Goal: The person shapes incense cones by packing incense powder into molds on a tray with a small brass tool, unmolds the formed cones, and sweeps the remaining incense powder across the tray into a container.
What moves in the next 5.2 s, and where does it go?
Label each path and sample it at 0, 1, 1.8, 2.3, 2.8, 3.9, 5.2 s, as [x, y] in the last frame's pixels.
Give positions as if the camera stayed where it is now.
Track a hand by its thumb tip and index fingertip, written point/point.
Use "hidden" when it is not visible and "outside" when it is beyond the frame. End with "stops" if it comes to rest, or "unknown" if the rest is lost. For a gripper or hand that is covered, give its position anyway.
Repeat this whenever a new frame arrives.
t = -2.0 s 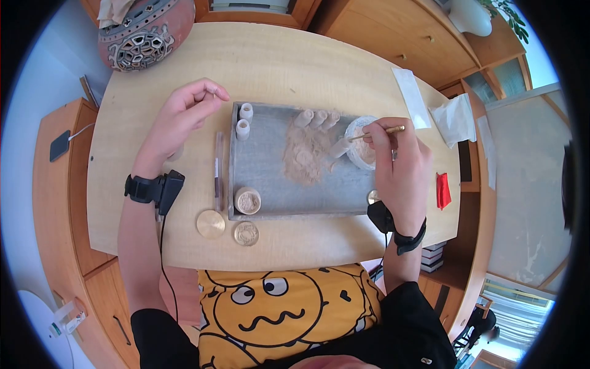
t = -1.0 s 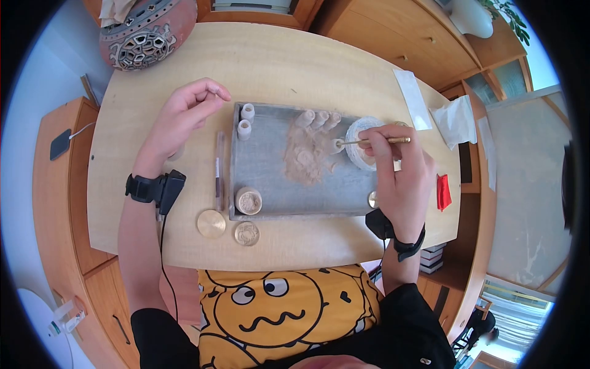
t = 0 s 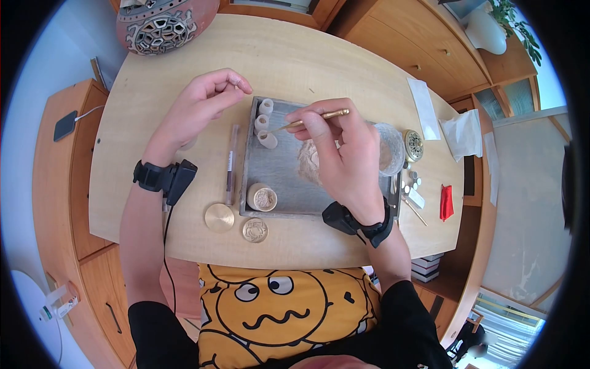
small brass tool: [306, 121] [319, 136] [300, 136] [386, 126] [395, 120] [397, 135] [380, 156]
right hand: [306, 116]/[307, 116] [322, 133]/[324, 131] [302, 137]/[307, 133] [385, 122]/[379, 120] [414, 118]/[407, 118] [394, 130]/[400, 135] [374, 161]/[382, 157]

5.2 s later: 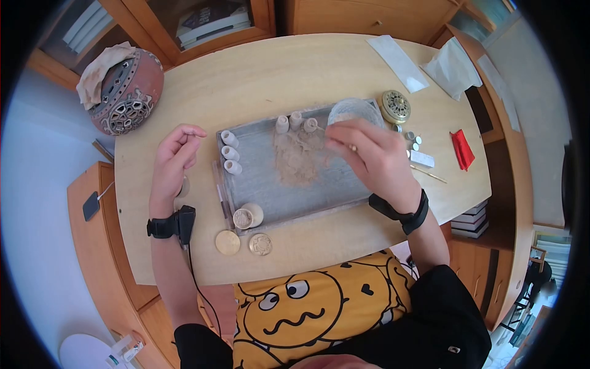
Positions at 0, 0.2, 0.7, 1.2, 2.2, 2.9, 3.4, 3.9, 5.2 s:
small brass tool: [336, 137] [335, 116] [332, 109] [334, 125] [340, 134] [318, 131] [295, 167] [283, 170] [359, 142]
small powder-coated vial mold: [311, 125] [314, 127] [312, 137] [315, 147] [318, 149] [285, 167] [276, 172] hidden [335, 166]
right hand: [332, 146]/[337, 138] [330, 121]/[335, 116] [328, 108]/[334, 106] [329, 122]/[336, 120] [336, 133]/[344, 129] [308, 132]/[318, 127] [294, 171]/[295, 164] [283, 176]/[284, 170] [360, 133]/[367, 136]

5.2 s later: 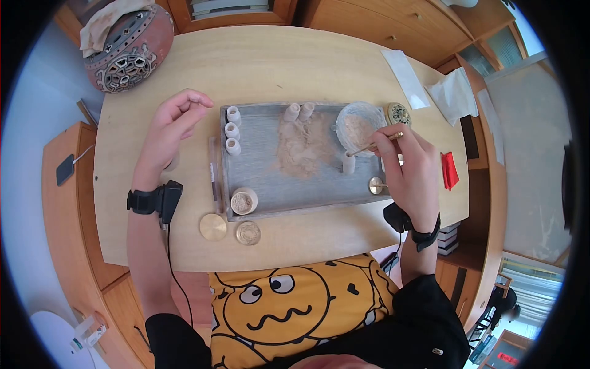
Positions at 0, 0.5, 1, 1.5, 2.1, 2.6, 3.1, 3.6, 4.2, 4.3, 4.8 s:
small brass tool: [374, 145] [371, 151] [353, 143] [286, 127] [214, 102] [259, 110] [302, 109] [310, 107] [335, 112] [339, 116] [300, 129]
small powder-coated vial mold: [348, 163] [355, 167] [352, 170] hidden hidden [245, 128] [261, 128] [268, 132] stops
right hand: [377, 137]/[382, 141] [365, 151]/[376, 153] [348, 149]/[361, 147] [294, 138]/[304, 133] [215, 113]/[226, 104] [254, 116]/[259, 112] [311, 99]/[304, 102] [326, 94]/[314, 99] [361, 99]/[346, 101] [360, 105]/[346, 107] [303, 132]/[303, 127]

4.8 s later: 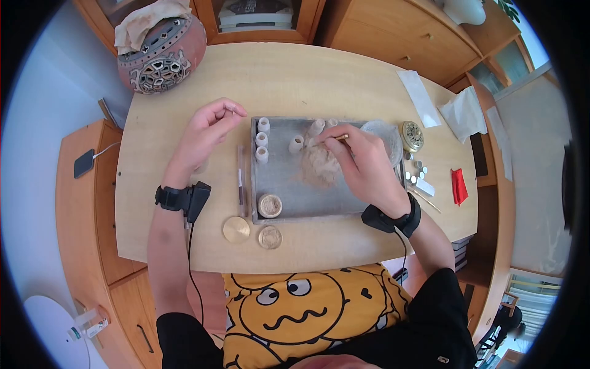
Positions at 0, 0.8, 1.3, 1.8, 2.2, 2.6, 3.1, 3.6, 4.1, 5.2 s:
small brass tool: [326, 141] [307, 127] [300, 117] [362, 115] [365, 114] [363, 122] [354, 130] [346, 131] [342, 126] [358, 141]
small powder-coated vial mold: [296, 145] [281, 134] [276, 126] stops
small powder-coated vial mold: [316, 127] [316, 127] [316, 127] [316, 127] [316, 127] [316, 127] [316, 127] [316, 132] [321, 133] [344, 153]
small vial mold with white label: [330, 125] [330, 125] [330, 125] [330, 125] [330, 125] [330, 125] [332, 127] [336, 127] [342, 134] [342, 134]
right hand: [329, 144]/[329, 139] [310, 126]/[309, 125] [302, 116]/[301, 118] [372, 107]/[358, 109] [382, 107]/[369, 107] [377, 118]/[370, 121] [364, 134]/[369, 138] [363, 140]/[363, 140] [359, 125]/[366, 126] [374, 137]/[382, 138]

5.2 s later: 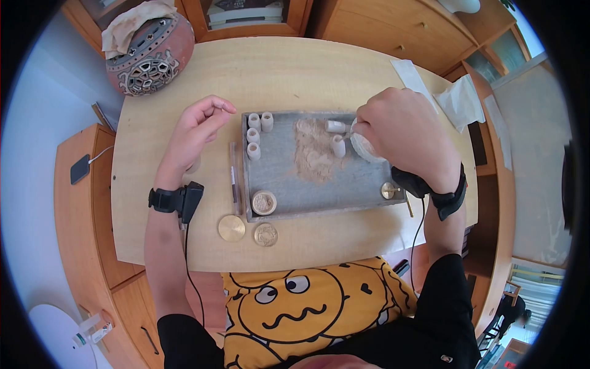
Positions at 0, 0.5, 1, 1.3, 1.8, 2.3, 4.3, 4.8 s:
small brass tool: [351, 133] [361, 130] [340, 126] [339, 134] [326, 147] [349, 141] [322, 122] [292, 120]
small powder-coated vial mold: [338, 146] [347, 142] [327, 152] [327, 152] [325, 152] [342, 141] [312, 124] [278, 127]
right hand: [368, 128]/[376, 129] [380, 122]/[389, 127] [355, 122]/[366, 125] [351, 132]/[360, 134] [347, 145]/[346, 146] [369, 140]/[368, 141] [342, 121]/[348, 122] [311, 116]/[318, 115]

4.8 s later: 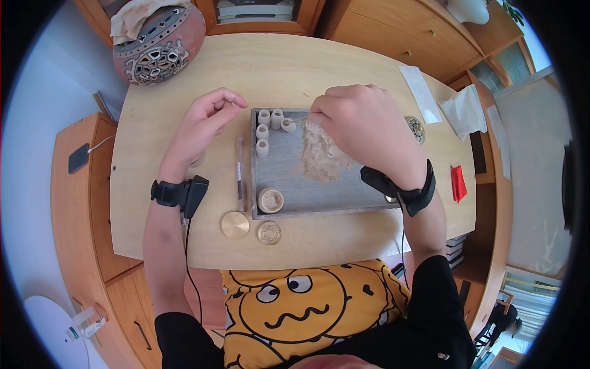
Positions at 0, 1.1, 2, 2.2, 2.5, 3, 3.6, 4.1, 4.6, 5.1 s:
small brass tool: [305, 119] [351, 123] [368, 125] [362, 126] [361, 138] [370, 153] [368, 160] [362, 159] [370, 164] [341, 151]
small vial mold with white label: [347, 128] [347, 128] [347, 128] [345, 129] [337, 138] [339, 135] [345, 137] [342, 136] [339, 138] [310, 135]
right hand: [325, 116]/[331, 115] [347, 125]/[349, 123] [381, 125]/[384, 128] [377, 128]/[381, 131] [374, 137]/[381, 141] [379, 159]/[382, 159] [377, 186]/[378, 183] [370, 179]/[372, 175] [374, 171]/[379, 171] [356, 167]/[359, 163]

